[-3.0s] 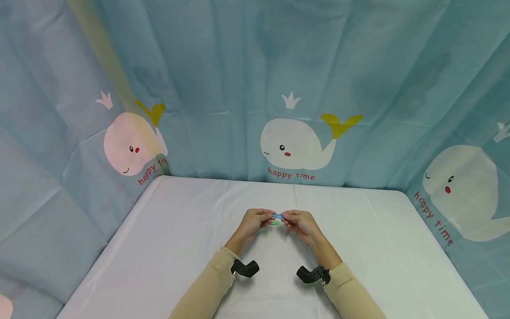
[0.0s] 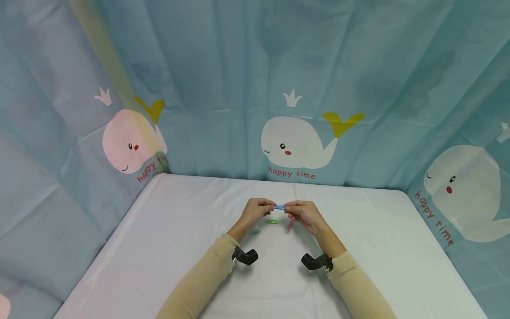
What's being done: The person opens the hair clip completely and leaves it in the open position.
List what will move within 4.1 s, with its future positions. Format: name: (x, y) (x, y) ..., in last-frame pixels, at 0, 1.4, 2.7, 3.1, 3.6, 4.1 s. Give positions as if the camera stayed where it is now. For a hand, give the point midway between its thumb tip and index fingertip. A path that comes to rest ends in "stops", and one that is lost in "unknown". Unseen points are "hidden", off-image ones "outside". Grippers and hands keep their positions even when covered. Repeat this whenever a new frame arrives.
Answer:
left hand: (271, 207) (271, 207) (269, 211) (276, 217) (283, 231) (282, 232)
right hand: (280, 208) (281, 205) (282, 211) (285, 214) (287, 223) (287, 226)

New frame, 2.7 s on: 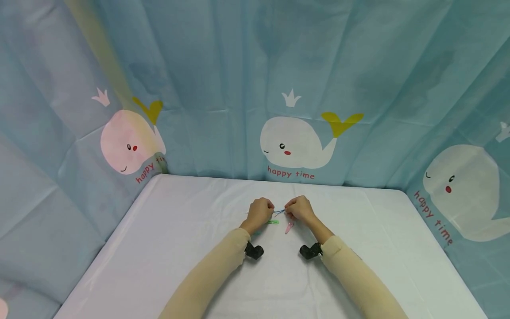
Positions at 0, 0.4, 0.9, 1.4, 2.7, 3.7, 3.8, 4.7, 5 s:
left hand: (268, 211) (275, 217) (283, 232) (282, 233) (277, 230) (277, 223) stops
right hand: (281, 211) (284, 214) (287, 223) (286, 226) (285, 227) (287, 222) stops

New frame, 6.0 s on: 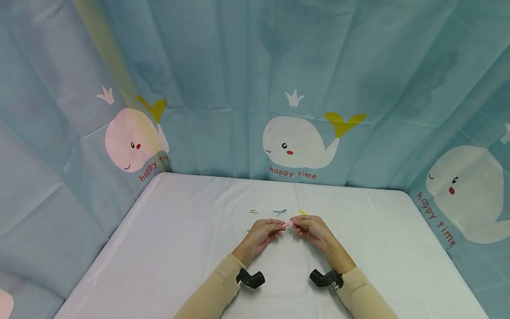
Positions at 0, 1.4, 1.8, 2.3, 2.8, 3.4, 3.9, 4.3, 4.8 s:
pink hair clip: (288, 224) (284, 226) (283, 226) (282, 228) (282, 232) stops
left hand: (280, 226) (276, 232) (274, 232) (272, 232) (271, 235) (276, 220) (286, 207) (297, 215) (295, 216)
right hand: (287, 221) (284, 224) (283, 226) (282, 227) (283, 231) (300, 219) (309, 217) (305, 220) (307, 222)

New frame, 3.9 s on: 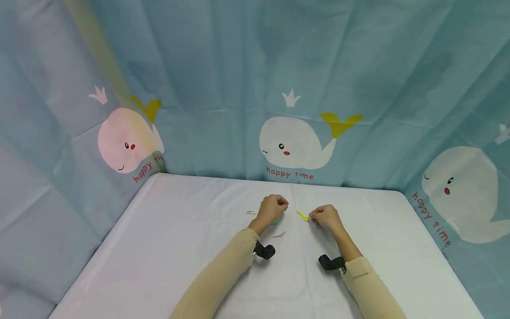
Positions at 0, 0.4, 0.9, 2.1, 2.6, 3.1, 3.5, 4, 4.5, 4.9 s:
left hand: (283, 207) (294, 216) (292, 217) (291, 222) (290, 221) (288, 218) (288, 217) stops
right hand: (306, 217) (302, 220) (304, 223) (300, 222) (298, 221) (296, 218) (295, 216) stops

